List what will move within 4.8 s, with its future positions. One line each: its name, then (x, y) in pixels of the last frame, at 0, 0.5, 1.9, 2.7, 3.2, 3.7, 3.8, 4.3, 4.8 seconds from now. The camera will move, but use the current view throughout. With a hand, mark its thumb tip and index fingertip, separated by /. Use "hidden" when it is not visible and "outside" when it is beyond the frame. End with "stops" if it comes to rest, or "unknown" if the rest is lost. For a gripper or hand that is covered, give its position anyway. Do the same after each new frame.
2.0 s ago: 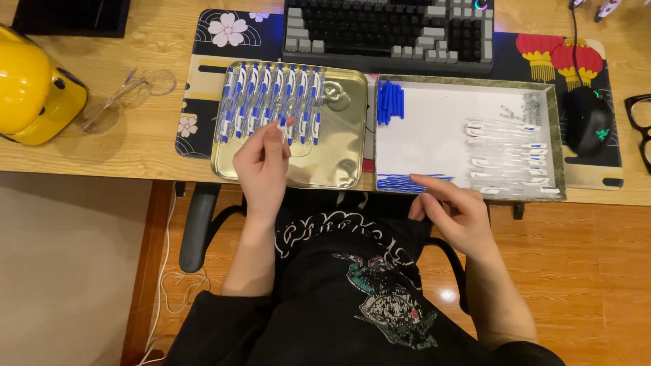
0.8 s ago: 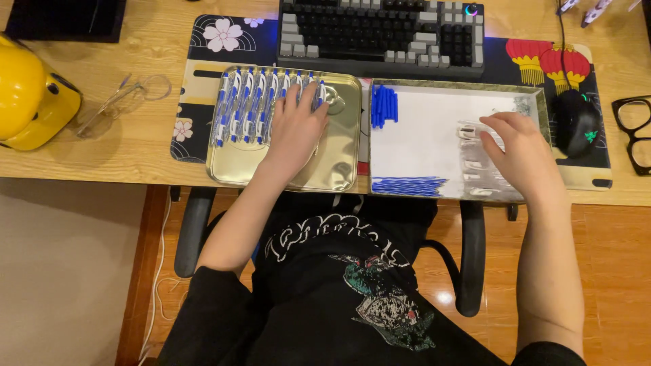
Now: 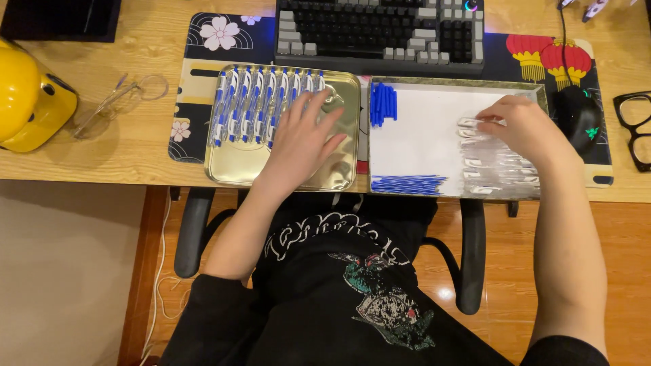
clear pen barrel with white clip: (486, 122) (490, 123) (363, 175) (354, 176) (352, 175) (364, 178) (363, 178) (369, 173) (366, 168)
small metal spring: hidden hidden hidden (463, 110) (479, 119) (384, 171) (384, 169) hidden hidden
left hand: (344, 136)/(341, 111) (333, 139)/(334, 118) (357, 166)/(365, 161) (358, 170)/(365, 165) (369, 179)/(368, 170) (374, 180)/(378, 168) (372, 180)/(377, 168) (371, 176)/(375, 166) (369, 174)/(372, 162)
right hand: (482, 125)/(479, 120) (488, 126)/(489, 127) (514, 112)/(521, 109) (466, 115)/(464, 110) (482, 111)/(484, 109) (387, 176)/(385, 171) (388, 173)/(386, 169) (388, 168)/(382, 157) (492, 112)/(496, 121)

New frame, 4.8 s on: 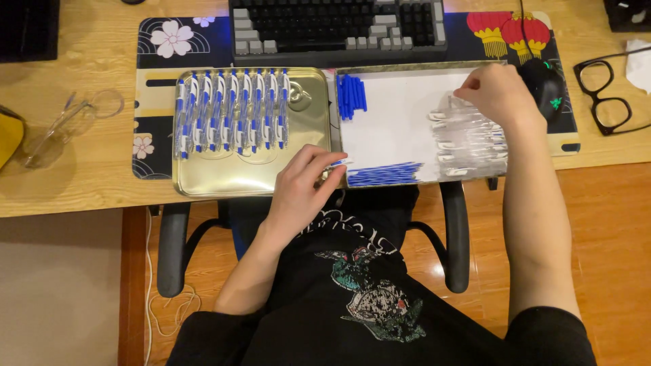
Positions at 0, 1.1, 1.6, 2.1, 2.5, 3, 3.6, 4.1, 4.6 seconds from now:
clear pen barrel with white clip: (329, 169) (327, 168) (327, 173) (321, 171) (323, 169) (329, 165) (320, 182) (320, 177) (321, 175)
thin blue ink refill: hidden (383, 170) (377, 168) (395, 132) (461, 61) (430, 91) (378, 165) (404, 149) (379, 159)
left hand: (342, 170)/(344, 157) (341, 169)/(343, 158) (343, 176)/(342, 164) (337, 171)/(339, 160) (336, 169)/(339, 160) (339, 166)/(349, 152) (341, 185)/(345, 177) (339, 178)/(348, 165) (343, 173)/(344, 166)
right hand: (459, 92)/(465, 100) (399, 172)/(398, 167) (397, 175)/(397, 171) (417, 134)/(412, 133) (481, 70)/(471, 83) (438, 104)/(433, 96) (376, 164)/(369, 162) (377, 168)/(381, 159) (352, 168)/(351, 164)

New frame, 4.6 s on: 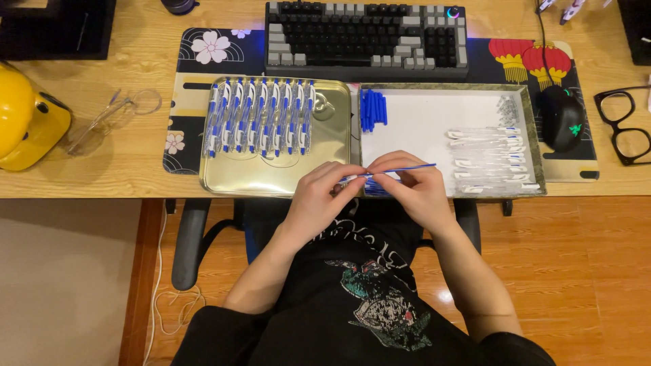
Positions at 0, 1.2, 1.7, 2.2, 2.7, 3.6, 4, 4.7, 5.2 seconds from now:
clear pen barrel with white clip: (344, 180) (342, 177) (342, 184) (356, 187) (356, 192) (342, 179) (312, 138) (315, 135) (329, 129)
blue pen plunger tube: hidden (409, 123) (384, 179) (379, 186) (390, 188) (360, 175) (325, 133) (309, 140) hidden
left hand: (365, 180)/(367, 173) (359, 178)/(360, 168) (361, 180)/(365, 169) (369, 188)/(372, 179) (372, 192)/(376, 185) (360, 182)/(358, 170) (320, 145)/(322, 136) (325, 142)/(320, 131) (328, 156)/(329, 147)
right hand: (373, 176)/(373, 172) (418, 135)/(413, 112) (382, 176)/(369, 171) (380, 187)/(378, 182) (381, 193)/(382, 184) (367, 204)/(358, 161) (405, 183)/(395, 153) (405, 183)/(389, 168) (401, 186)/(385, 175)

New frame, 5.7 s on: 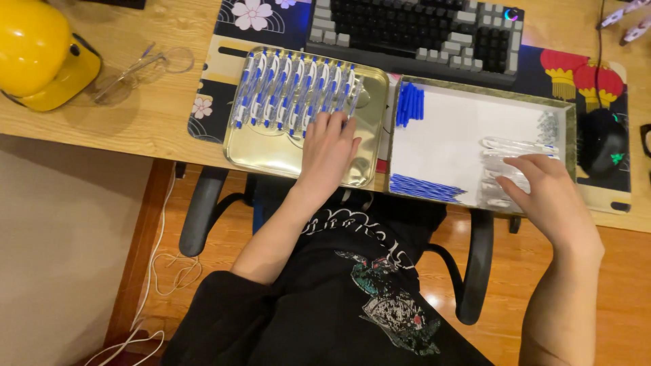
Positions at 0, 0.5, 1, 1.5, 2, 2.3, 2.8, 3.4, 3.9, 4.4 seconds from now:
clear pen barrel with white clip: (509, 153) (509, 153) (513, 159) (445, 180) (408, 135) (409, 138) (410, 134) (422, 151) (389, 140) (381, 197)
small metal spring: hidden hidden hidden hidden hidden hidden hidden (564, 108) (532, 105) (493, 128)
left hand: (359, 140)/(352, 121) (363, 138)/(356, 126) (367, 139)/(361, 119) (409, 185)/(422, 167) (372, 158)/(381, 141) (375, 169)/(387, 149) (384, 171)/(391, 154) (390, 179)/(398, 153) (353, 154)/(353, 145) (380, 177)/(389, 173)
right hand: (501, 182)/(508, 162) (511, 171)/(512, 160) (512, 166)/(514, 159) (458, 185)/(461, 174) (541, 124)/(547, 118) (548, 123)/(545, 117) (550, 120)/(556, 121) (577, 108)/(567, 100) (534, 110)/(531, 102) (495, 132)/(494, 126)

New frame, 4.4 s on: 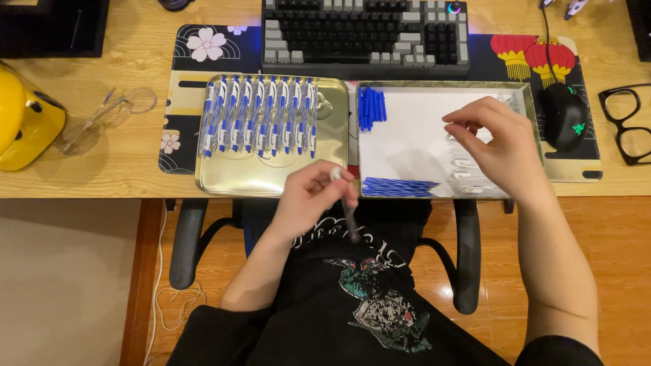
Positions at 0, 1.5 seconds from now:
clear pen barrel with white clip: (346, 205) (360, 196)
small metal spring: (446, 123) (382, 190)
left hand: (345, 185)/(352, 180) (376, 200)/(379, 188)
right hand: (448, 126)/(446, 121) (379, 199)/(376, 184)

